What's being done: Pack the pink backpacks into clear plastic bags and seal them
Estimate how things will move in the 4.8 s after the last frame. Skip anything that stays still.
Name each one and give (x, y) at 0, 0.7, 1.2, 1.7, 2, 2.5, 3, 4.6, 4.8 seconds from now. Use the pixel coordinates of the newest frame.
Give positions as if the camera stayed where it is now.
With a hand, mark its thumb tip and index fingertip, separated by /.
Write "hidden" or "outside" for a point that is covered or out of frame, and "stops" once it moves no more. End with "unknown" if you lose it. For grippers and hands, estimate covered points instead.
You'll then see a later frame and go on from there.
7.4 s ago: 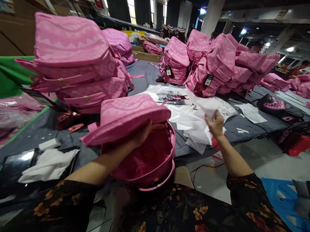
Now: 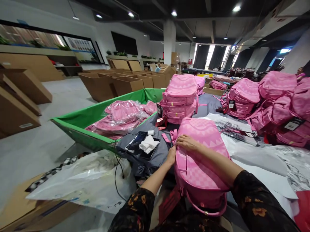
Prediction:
pink patterned backpack: (201, 161) (198, 145) (200, 146) (196, 143) (197, 145) (199, 148) (198, 146) (212, 148) (200, 150)
left hand: (178, 146)/(181, 147) (214, 179)/(211, 183) (208, 184)/(206, 183) (212, 183)/(208, 186) (219, 209)/(218, 201) (232, 191)/(229, 197) (211, 203)/(211, 202) unknown
right hand: (178, 145)/(176, 145) (202, 155)/(197, 153) (229, 189)/(224, 186) (227, 149)/(225, 149) (221, 197)/(222, 186) unknown

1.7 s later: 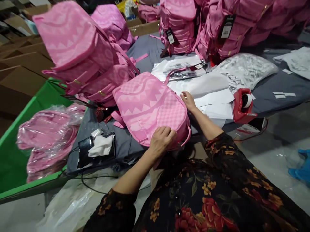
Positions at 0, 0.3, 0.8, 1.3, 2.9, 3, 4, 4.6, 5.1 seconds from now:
pink patterned backpack: (152, 110) (151, 112) (153, 114) (153, 111) (159, 106) (156, 114) (143, 107) stops
white tissue paper sheet: hidden hidden hidden hidden hidden (211, 125) (212, 119) (193, 152) (197, 149)
left hand: (173, 136)/(173, 140) (187, 146)/(186, 142) (192, 129)/(191, 134) (180, 148)/(181, 146) unknown
right hand: (180, 96)/(179, 97) (189, 136)/(187, 129) unknown

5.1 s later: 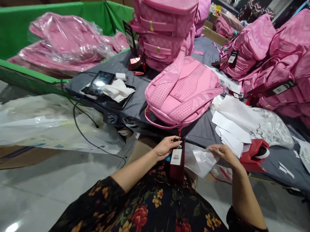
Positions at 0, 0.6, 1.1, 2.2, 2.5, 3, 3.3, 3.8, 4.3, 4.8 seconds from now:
white tissue paper sheet: (200, 160) (183, 135) (180, 137) (176, 134) (176, 136) (177, 137) (179, 136) (181, 136) (183, 135) (186, 138)
left hand: (183, 140)/(181, 138) (182, 146)/(181, 148) (176, 133)/(175, 130) unknown
right hand: (207, 147)/(204, 151) (186, 125)/(191, 132) (183, 129)/(180, 127) (179, 131)/(178, 126) (182, 135)/(179, 128) (181, 135)/(179, 131) (182, 127)/(182, 126) (179, 132)/(180, 132) (183, 127)/(184, 131) (217, 140)/(216, 141)

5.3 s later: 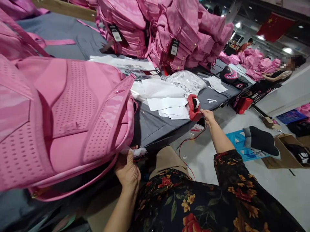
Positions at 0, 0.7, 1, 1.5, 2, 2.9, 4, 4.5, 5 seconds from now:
pink patterned backpack: (61, 119) (61, 119) (61, 119) (61, 119) (61, 119) (89, 125) (124, 139) (115, 142) (113, 143)
white tissue paper sheet: (136, 152) (138, 152) (132, 153) (133, 153) (131, 151) (150, 159) hidden hidden hidden
piece of clear tape: (200, 111) (160, 133) (129, 150) hidden hidden hidden hidden hidden hidden
left hand: (132, 149)/(130, 150) (133, 147)/(132, 147) (132, 147)/(130, 145) (125, 149)/(129, 147) (126, 148)/(129, 148) (117, 198)/(124, 197) unknown
right hand: (199, 107)/(201, 112) (157, 128)/(162, 132) (126, 149)/(132, 149) (130, 144)/(134, 146) (131, 146)/(129, 145) (146, 156)/(156, 151) outside/(1, 135) outside (95, 165)/(97, 167)

